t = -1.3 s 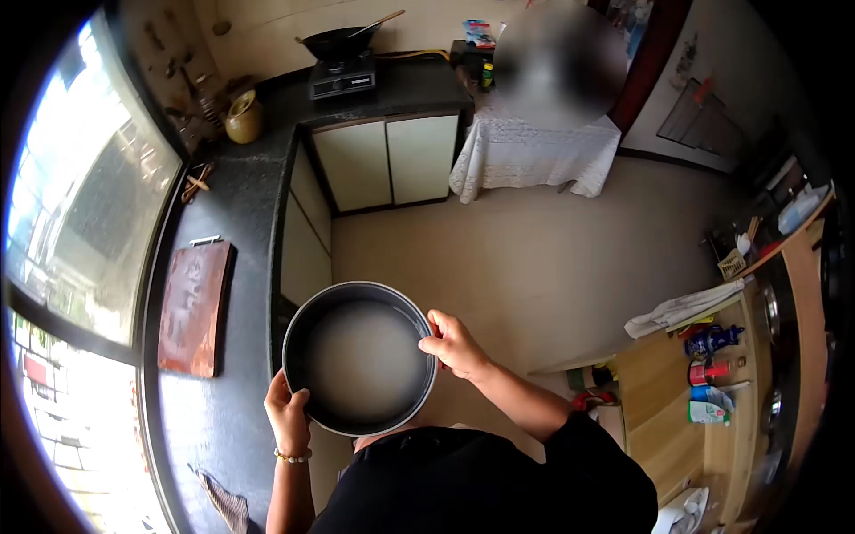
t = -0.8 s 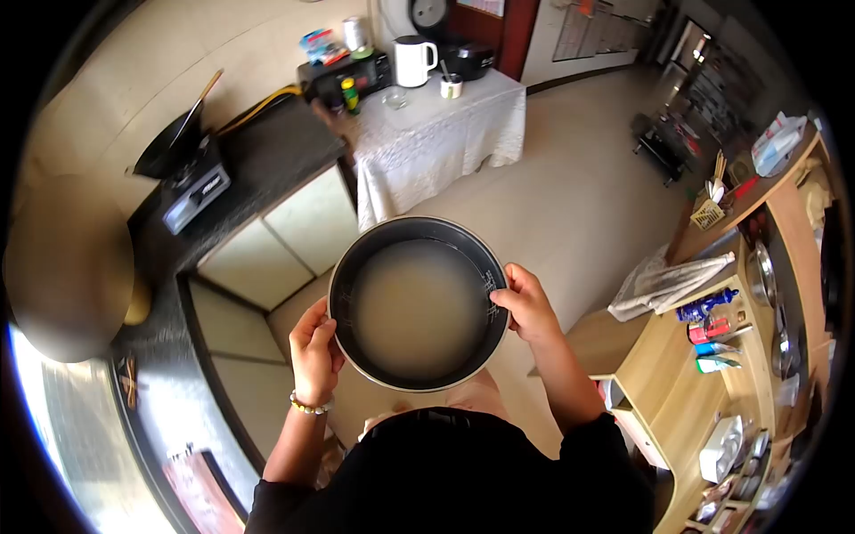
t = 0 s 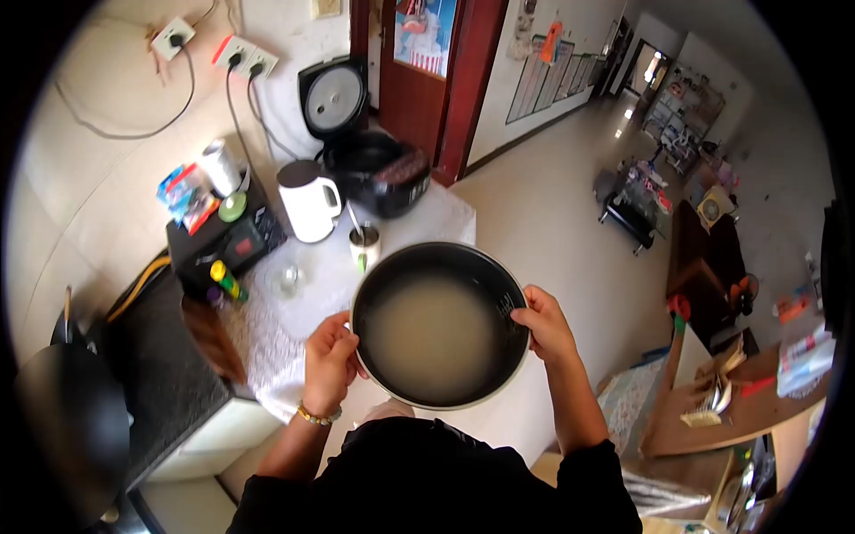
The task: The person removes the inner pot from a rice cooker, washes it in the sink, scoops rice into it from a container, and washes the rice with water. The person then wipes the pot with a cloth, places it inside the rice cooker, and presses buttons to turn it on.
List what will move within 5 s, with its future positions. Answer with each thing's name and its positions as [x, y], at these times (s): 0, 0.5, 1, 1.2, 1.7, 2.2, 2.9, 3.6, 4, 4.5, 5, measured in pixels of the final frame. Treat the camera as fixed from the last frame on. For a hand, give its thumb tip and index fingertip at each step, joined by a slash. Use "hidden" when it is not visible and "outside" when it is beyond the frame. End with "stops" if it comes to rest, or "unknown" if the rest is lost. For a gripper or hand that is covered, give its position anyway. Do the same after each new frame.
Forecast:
dark inner pot with rice: [440, 324] [429, 129] [378, 115] [368, 125] [365, 149] [365, 146] [365, 146] hidden hidden hidden hidden
maroon rice cooker's hinged lid: [334, 97] [334, 97] [334, 97] [334, 97] [334, 97] [334, 97] [339, 97] [368, 144] [368, 151] stops
white mug with green handle and spoon: [365, 246] [365, 246] [365, 246] [365, 246] [365, 246] [365, 246] [365, 246] [356, 247] [338, 260] stops
left hand: [352, 334]/[360, 315] [381, 143]/[380, 138] [354, 132]/[349, 128] [346, 145]/[340, 143] [348, 171]/[339, 171] [352, 169]/[343, 165] [325, 197]/[317, 199] [346, 250]/[342, 250] [332, 267]/[327, 265] [311, 218]/[299, 214] [286, 96]/[277, 88]
right hand: [513, 309]/[521, 308] [473, 118]/[476, 117] [400, 104]/[407, 101] [387, 112]/[394, 108] [384, 136]/[390, 132] [377, 110]/[379, 109] [365, 58]/[359, 59] [414, 136]/[407, 131] [415, 147]/[407, 140] [420, 154]/[411, 140] [445, 163]/[440, 151]

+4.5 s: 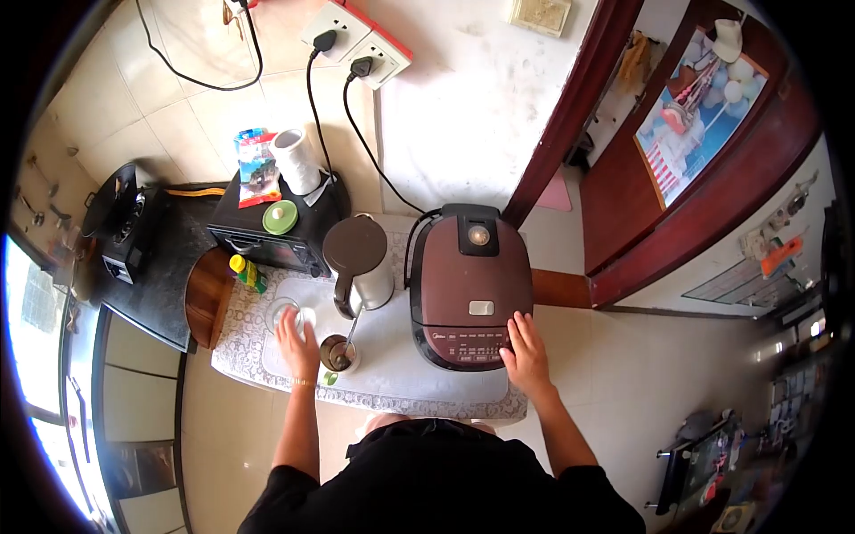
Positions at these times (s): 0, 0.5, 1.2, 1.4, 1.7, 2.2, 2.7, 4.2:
left hand: [311, 323]/[301, 310] [395, 132]/[389, 111] [416, 313]/[423, 303] [398, 407]/[398, 395] [391, 423]/[387, 405] [400, 423]/[393, 413] [401, 418]/[395, 412] [407, 420]/[402, 411]
right hand: [505, 350]/[513, 323] [524, 379]/[537, 359] [518, 386]/[533, 362] [512, 382]/[525, 353] [502, 383]/[516, 351] [505, 381]/[516, 348] [507, 379]/[516, 347] [522, 380]/[537, 349]

